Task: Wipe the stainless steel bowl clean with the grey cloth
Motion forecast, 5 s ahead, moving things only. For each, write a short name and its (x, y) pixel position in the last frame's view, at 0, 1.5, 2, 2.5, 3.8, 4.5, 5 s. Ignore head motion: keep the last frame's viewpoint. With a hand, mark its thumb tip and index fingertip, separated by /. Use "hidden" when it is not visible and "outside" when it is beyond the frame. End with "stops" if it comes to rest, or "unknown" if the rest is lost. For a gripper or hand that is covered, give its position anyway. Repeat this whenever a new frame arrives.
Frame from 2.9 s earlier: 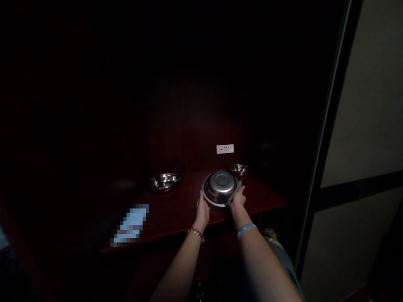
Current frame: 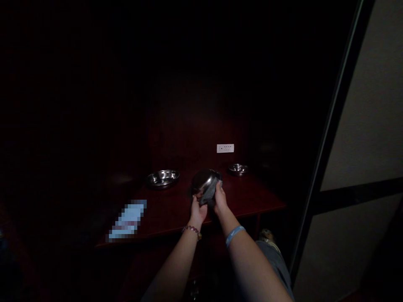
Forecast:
deep stainless steel bowl: (205, 185) (219, 184) (207, 186) (226, 184) (215, 192) (212, 186) (213, 188)
grey cloth: (210, 190) hidden (220, 189) (240, 187) (230, 189) stops
left hand: (196, 194)/(202, 187) (205, 191)/(212, 188) (197, 193)/(202, 186) (205, 191)/(211, 188) (201, 191)/(207, 186) (199, 192)/(204, 185) (197, 191)/(205, 185)

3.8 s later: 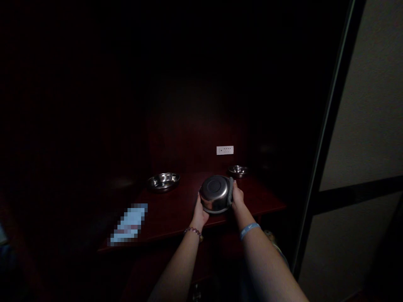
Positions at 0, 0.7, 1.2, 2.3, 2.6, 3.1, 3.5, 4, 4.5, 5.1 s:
deep stainless steel bowl: (216, 194) (213, 188) (213, 190) (210, 190) (210, 191) (208, 189) (215, 190) (219, 191) (218, 190) (210, 190)
grey cloth: (230, 191) (227, 190) (229, 189) (229, 182) (227, 181) (216, 183) (210, 187) (207, 185) (215, 185) (224, 179)
left hand: (202, 194)/(207, 189) (200, 194)/(205, 188) (197, 194)/(206, 187) (191, 194)/(200, 194) (192, 193)/(201, 193) (191, 195)/(200, 193) (194, 194)/(202, 192) (196, 199)/(201, 192) (195, 192)/(204, 193) (189, 195)/(198, 193)
right hand: (233, 181)/(228, 184) (233, 181)/(225, 182) (232, 176)/(226, 180) (241, 174)/(233, 179) (234, 176)/(230, 175) (210, 187)/(212, 174) (200, 197)/(198, 183) (196, 199)/(193, 192) (204, 189)/(201, 182) (229, 178)/(226, 174)

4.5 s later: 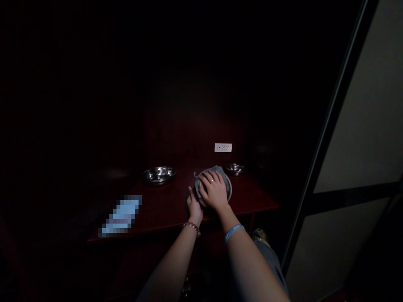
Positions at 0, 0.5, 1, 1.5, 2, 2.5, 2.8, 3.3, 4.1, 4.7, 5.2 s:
deep stainless steel bowl: (213, 186) (206, 187) (208, 185) (214, 191) (201, 187) (195, 183) (202, 185) (196, 185) (205, 186) (200, 186) (200, 182)
grey cloth: (211, 181) (221, 177) (228, 181) (233, 180) (219, 179) (212, 179) (220, 175) (213, 182) (224, 179) (217, 182) (209, 188)
left hand: (191, 188)/(199, 188) (185, 190)/(194, 188) (188, 188)/(197, 186) (194, 186)/(204, 184) (183, 191)/(193, 184) (193, 191)/(194, 182) (190, 189)/(195, 182) (185, 189)/(192, 182) (191, 188)/(197, 182) (187, 189)/(194, 183) unknown
right hand: (200, 185)/(198, 177) (226, 176)/(222, 171) (233, 178)/(224, 183) (236, 177)/(229, 184) (226, 177)/(216, 182) (214, 177)/(209, 178) (222, 173)/(216, 175) (218, 179)/(213, 178) (226, 179)/(220, 180) (222, 179)/(216, 178) (216, 182)/(211, 180)

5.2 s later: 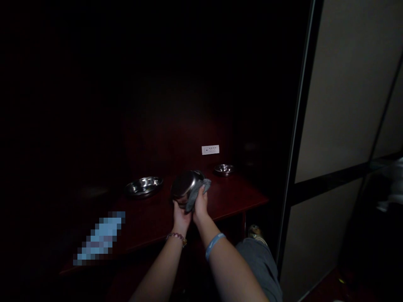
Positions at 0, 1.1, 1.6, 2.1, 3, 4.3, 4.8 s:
deep stainless steel bowl: (188, 189) (195, 195) (193, 193) (195, 193) (198, 195) stops
grey cloth: (198, 193) (211, 186) hidden hidden (207, 165) hidden (244, 155)
right hand: (204, 187)/(200, 184) (211, 179)/(207, 184) unknown

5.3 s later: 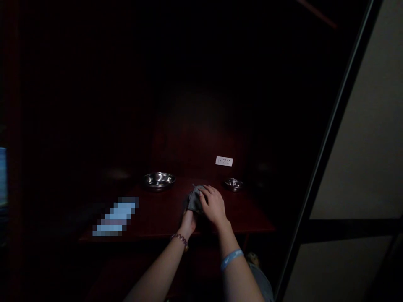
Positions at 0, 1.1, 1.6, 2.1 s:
deep stainless steel bowl: (200, 202) (206, 208) (203, 204) (205, 201)
grey cloth: (197, 198) hidden hidden (218, 204)

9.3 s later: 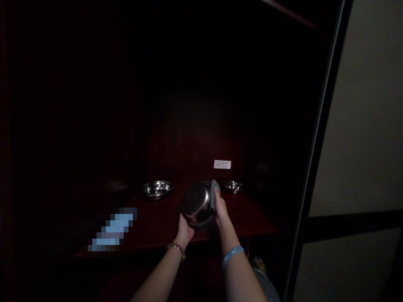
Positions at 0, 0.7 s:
deep stainless steel bowl: (198, 204) (203, 211)

